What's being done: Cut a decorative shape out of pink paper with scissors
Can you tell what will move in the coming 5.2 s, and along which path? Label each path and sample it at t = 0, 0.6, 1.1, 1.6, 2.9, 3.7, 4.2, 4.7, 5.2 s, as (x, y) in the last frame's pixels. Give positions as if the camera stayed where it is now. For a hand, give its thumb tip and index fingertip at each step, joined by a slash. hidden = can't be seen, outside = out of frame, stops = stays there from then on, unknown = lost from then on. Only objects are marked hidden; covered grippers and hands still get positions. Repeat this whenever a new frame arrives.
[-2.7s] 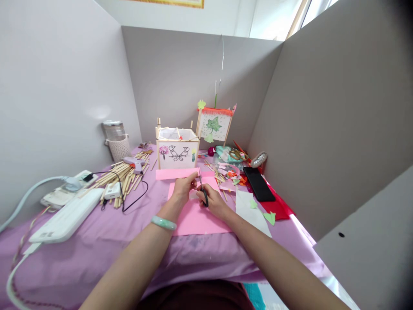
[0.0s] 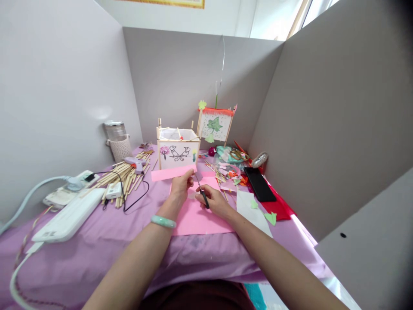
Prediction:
black-handled scissors: (201, 190) (205, 191) (209, 185) (216, 181) (214, 189) stops
pink paper strip: (174, 173) (177, 173) (183, 168) (194, 166) (195, 176) (196, 178) (196, 178) stops
left hand: (194, 170)/(193, 173) (199, 170)/(198, 175) (202, 170)/(202, 183) (209, 188)/(204, 195) (200, 173)/(195, 180) (200, 174)/(197, 180) (200, 174)/(197, 179) stops
right hand: (196, 195)/(197, 192) (198, 195)/(199, 191) (202, 189)/(203, 187) (211, 183)/(210, 180) (212, 198)/(209, 194) (212, 199)/(208, 195) stops

